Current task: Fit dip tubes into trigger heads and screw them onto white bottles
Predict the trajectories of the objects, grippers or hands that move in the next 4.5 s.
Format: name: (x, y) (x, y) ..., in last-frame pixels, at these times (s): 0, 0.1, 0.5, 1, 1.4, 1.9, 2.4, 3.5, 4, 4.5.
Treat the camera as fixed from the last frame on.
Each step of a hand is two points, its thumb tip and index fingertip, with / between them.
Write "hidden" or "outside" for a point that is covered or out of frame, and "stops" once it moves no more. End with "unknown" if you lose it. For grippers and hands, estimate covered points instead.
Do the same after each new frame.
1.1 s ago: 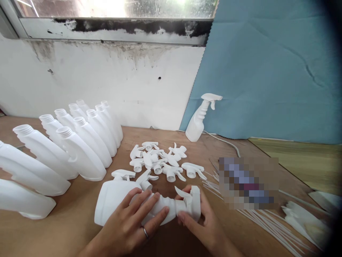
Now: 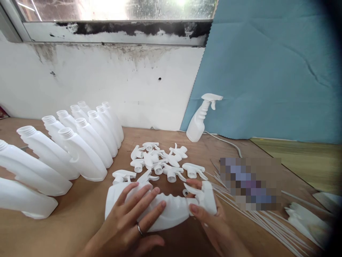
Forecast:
white plastic bottle: (145, 208) (152, 210) (157, 213) (159, 214) (171, 195) (168, 183) (187, 126) (183, 124) stops
white trigger spray head: (205, 200) (211, 197) (214, 202) (217, 202) (232, 173) (211, 148) (201, 98) (193, 97) stops
white trigger spray head: (146, 179) (146, 179) (146, 179) (146, 179) (146, 179) (146, 179) (146, 179) (157, 199) (162, 206) (162, 209)
white ring washer: hidden hidden hidden hidden hidden hidden hidden (198, 206) (176, 198) (161, 206)
left hand: (161, 232)/(163, 203) (154, 220)/(154, 190) (148, 210)/(148, 187) (147, 210)/(148, 187) (142, 203)/(145, 184) (150, 218)/(163, 210) (150, 211)/(162, 202) (150, 207)/(157, 197) (155, 214)/(162, 198) (155, 215)/(165, 207)
right hand: (191, 202)/(189, 183) (198, 199)/(192, 181) (202, 204)/(195, 194) (208, 205)/(201, 193) (225, 181)/(225, 169) (175, 192)/(184, 174) (185, 134)/(193, 120) (197, 212)/(190, 206) (180, 203)/(175, 193) (166, 215)/(160, 206)

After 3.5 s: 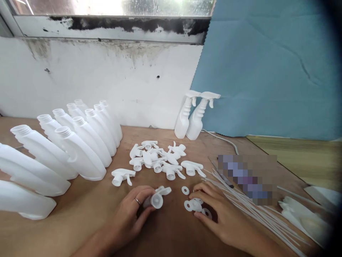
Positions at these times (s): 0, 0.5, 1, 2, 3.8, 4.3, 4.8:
white trigger spray head: (157, 197) (162, 204) (162, 206) (164, 205) (164, 208) (163, 208) (161, 208)
thin white dip tube: hidden hidden hidden hidden (279, 211) (179, 168) (175, 164)
white ring washer: (197, 203) (175, 195) (160, 204) hidden hidden hidden hidden
left hand: (150, 205)/(157, 195) (154, 212)/(161, 195) (155, 212)/(164, 204) (156, 211)/(160, 203) (155, 213)/(163, 200) (156, 214)/(167, 202) (156, 214)/(168, 203)
right hand: (195, 208)/(189, 202) (179, 200)/(174, 190) (166, 212)/(159, 204) (209, 174)/(205, 175) (249, 156)/(253, 151) (163, 194)/(166, 208) (161, 198)/(167, 206)

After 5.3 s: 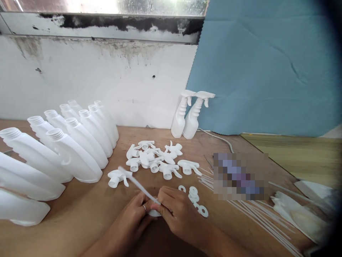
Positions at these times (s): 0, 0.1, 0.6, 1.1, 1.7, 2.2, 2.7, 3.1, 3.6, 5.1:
white trigger spray head: (154, 211) (155, 210) (178, 200) (222, 170) (240, 168) (229, 169) (192, 194) (193, 195) (196, 197) (208, 203)
white plastic bottle: (79, 159) (79, 159) (79, 159) (78, 158) (122, 180) (127, 185) (141, 201) (142, 203) (144, 205) (150, 212)
thin white dip tube: (139, 186) (163, 171) (143, 160) (203, 146) (195, 163) (198, 168) hidden hidden hidden hidden
left hand: (152, 214)/(156, 217) (153, 215)/(157, 216) (139, 201)/(146, 191) (93, 159)/(49, 148) (121, 184)/(123, 164) (125, 191)/(135, 171) (138, 211)/(154, 194) (140, 211)/(155, 196) (143, 215)/(158, 199) (148, 224)/(158, 203)
right hand: (155, 201)/(161, 214) (155, 203)/(160, 212) (180, 207)/(186, 204) (221, 175)/(225, 175) (248, 167)/(242, 164) (235, 169)/(231, 163) (193, 203)/(189, 186) (188, 198)/(187, 189) (188, 198)/(188, 192) (203, 219)/(192, 178)

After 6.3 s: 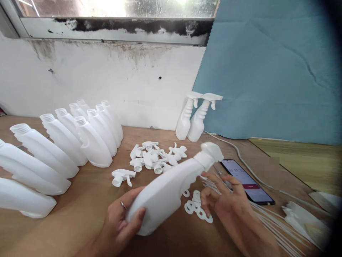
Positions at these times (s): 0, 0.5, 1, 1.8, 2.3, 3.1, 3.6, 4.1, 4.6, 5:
white trigger spray head: (211, 154) (204, 140) (181, 95) stops
white plastic bottle: (160, 196) (163, 200) (174, 128) (173, 123) stops
white trigger spray head: (122, 176) (122, 176) (122, 176) (124, 177) (143, 194) (158, 196) (162, 205) (162, 208) (162, 210) (165, 207)
white ring washer: (186, 193) (186, 193) (186, 193) (186, 193) (186, 193) (172, 194) (162, 203) (162, 205) hidden hidden
left hand: (144, 207)/(148, 189) (141, 193)/(149, 183) (151, 202)/(152, 193) (127, 179)/(125, 171) (137, 205)/(147, 181) (151, 205)/(160, 198) (153, 214)/(163, 197) (159, 216)/(164, 213) (159, 220)/(166, 214) (157, 215)/(162, 211)
right hand: (242, 199)/(221, 181) (175, 240)/(165, 213) (173, 139)/(168, 133) (168, 134)/(168, 128) (189, 186)/(186, 189) (184, 198)/(177, 197) (173, 214)/(163, 205) (167, 213)/(161, 210) (169, 218)/(158, 205) (194, 194)/(187, 187)

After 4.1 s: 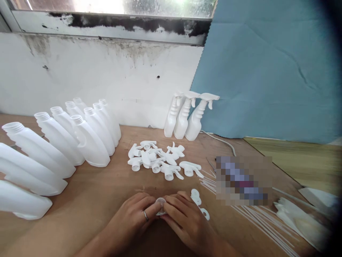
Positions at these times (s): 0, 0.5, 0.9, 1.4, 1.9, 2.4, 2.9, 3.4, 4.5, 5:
white trigger spray head: (160, 206) (159, 208) (163, 206) (160, 203) (162, 207) (161, 206) (158, 207) (158, 208) (185, 198) (201, 187)
thin white dip tube: hidden hidden hidden hidden hidden (199, 170) (191, 179) (185, 194) (173, 157) (192, 149)
left hand: (157, 214)/(161, 211) (157, 218)/(164, 212) (155, 213)/(160, 210) (151, 210)/(156, 207) (151, 211)/(157, 200) (152, 212)/(158, 199) (153, 212)/(161, 198) (153, 211)/(163, 195) (115, 166)/(99, 150) (108, 160)/(77, 143)
right hand: (165, 211)/(159, 208) (166, 216)/(156, 204) (191, 192)/(184, 185) (224, 179)/(222, 186) unknown

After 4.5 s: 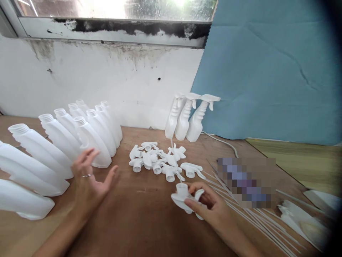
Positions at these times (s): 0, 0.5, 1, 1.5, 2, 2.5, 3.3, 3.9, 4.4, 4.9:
white trigger spray head: (187, 200) (203, 189) (213, 182) (251, 177) (248, 179) (203, 191) (204, 195) (209, 196) (214, 195) (227, 201)
white plastic bottle: (95, 143) (96, 145) (98, 145) (137, 168) (142, 174) (152, 194) (155, 196) (157, 199) (159, 201) (169, 210)
thin white dip tube: (174, 158) (193, 151) (192, 151) (206, 169) (206, 175) hidden hidden hidden hidden hidden
left hand: (117, 167)/(101, 151) (109, 160)/(79, 144) (116, 159)/(84, 147) (121, 175)/(125, 159) (122, 183)/(134, 165) (133, 205)/(153, 182) (135, 208)/(155, 185) (136, 209)/(155, 185) (137, 209)/(156, 190) (139, 226)/(159, 190)
right hand: (185, 198)/(191, 196) (200, 189)/(209, 180) (209, 184)/(211, 174) (255, 170)/(250, 168) (249, 172)/(244, 169) (201, 194)/(193, 183) (194, 196)/(195, 187) (197, 194)/(201, 183) (202, 196)/(204, 182) (210, 211)/(204, 186)

